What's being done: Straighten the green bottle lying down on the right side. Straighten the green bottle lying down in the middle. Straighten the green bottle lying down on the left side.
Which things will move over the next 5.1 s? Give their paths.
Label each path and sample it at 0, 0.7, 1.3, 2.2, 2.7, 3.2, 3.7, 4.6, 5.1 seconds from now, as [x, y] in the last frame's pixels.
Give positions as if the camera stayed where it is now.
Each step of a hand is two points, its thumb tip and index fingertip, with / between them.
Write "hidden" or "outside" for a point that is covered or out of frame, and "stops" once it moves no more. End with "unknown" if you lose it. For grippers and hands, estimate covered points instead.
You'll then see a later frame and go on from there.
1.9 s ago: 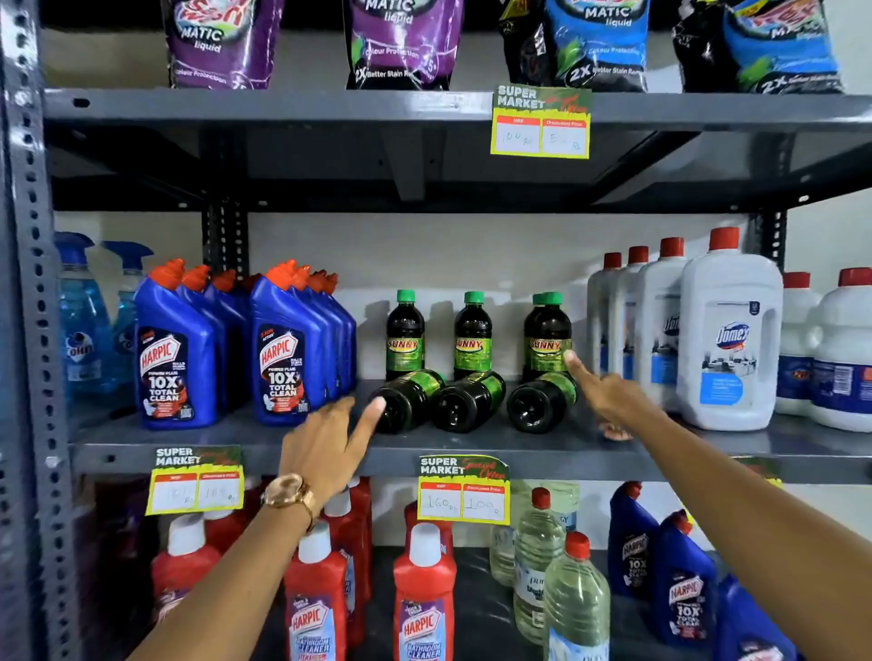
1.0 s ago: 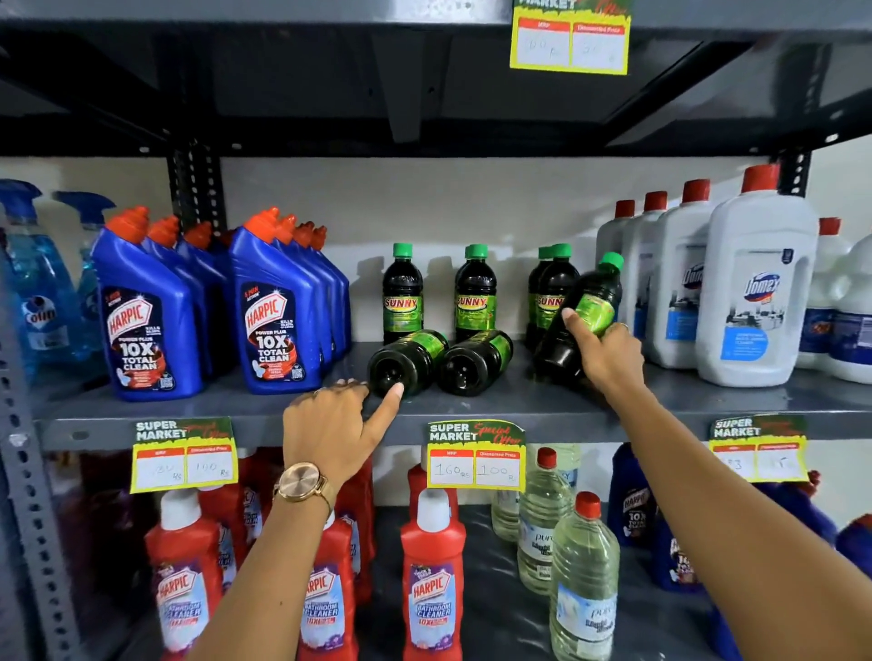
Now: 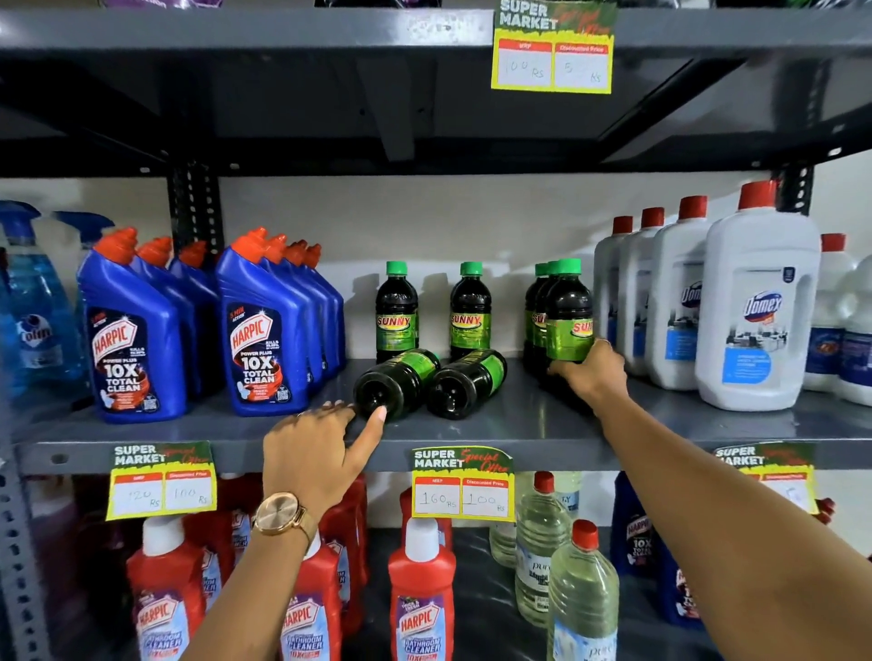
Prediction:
dark Sunny bottle with green cap and label: [467, 383] [467, 383] [464, 385] [490, 329] [482, 329] [478, 331] stops
dark Sunny bottle with green cap and label: [396, 383] [396, 383] [396, 383] [396, 383] [396, 383] [396, 383] [396, 383] [404, 336] [387, 333]
left hand: [382, 412]/[349, 442] [380, 410]/[352, 436] [378, 411]/[348, 439] [378, 412]/[348, 442] [377, 412]/[349, 443] [377, 412]/[349, 439] [376, 411]/[350, 439] [362, 411]/[346, 444] [351, 422]/[348, 440]
right hand: [547, 367]/[582, 356] [536, 368]/[605, 348] [443, 346]/[482, 390] [444, 353]/[509, 341] [449, 366]/[488, 349] [451, 380]/[490, 353] [448, 346]/[517, 323] [385, 339]/[428, 366] [374, 369]/[392, 349]

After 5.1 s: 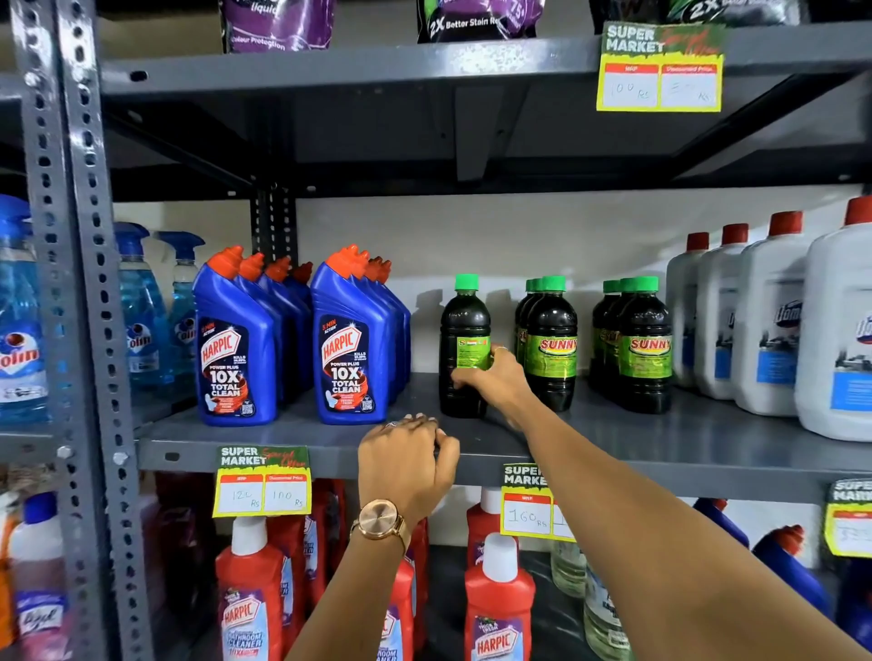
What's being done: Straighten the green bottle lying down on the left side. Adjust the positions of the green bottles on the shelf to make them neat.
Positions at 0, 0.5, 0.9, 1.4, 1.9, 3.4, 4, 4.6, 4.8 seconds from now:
left hand: [438, 434]/[433, 452] [438, 433]/[434, 452] [437, 436]/[432, 458] [442, 417]/[426, 428] [496, 404]/[439, 367] [492, 405]/[461, 390] [490, 405]/[458, 390] [520, 412]/[496, 386] [582, 428]/[569, 413]
right hand: [452, 383]/[466, 363] [443, 389]/[478, 364] [444, 390]/[483, 361] [445, 391]/[476, 384] [527, 398]/[558, 383] [528, 404]/[566, 376] [530, 404]/[567, 376] [595, 374]/[620, 380] [615, 394]/[681, 376]

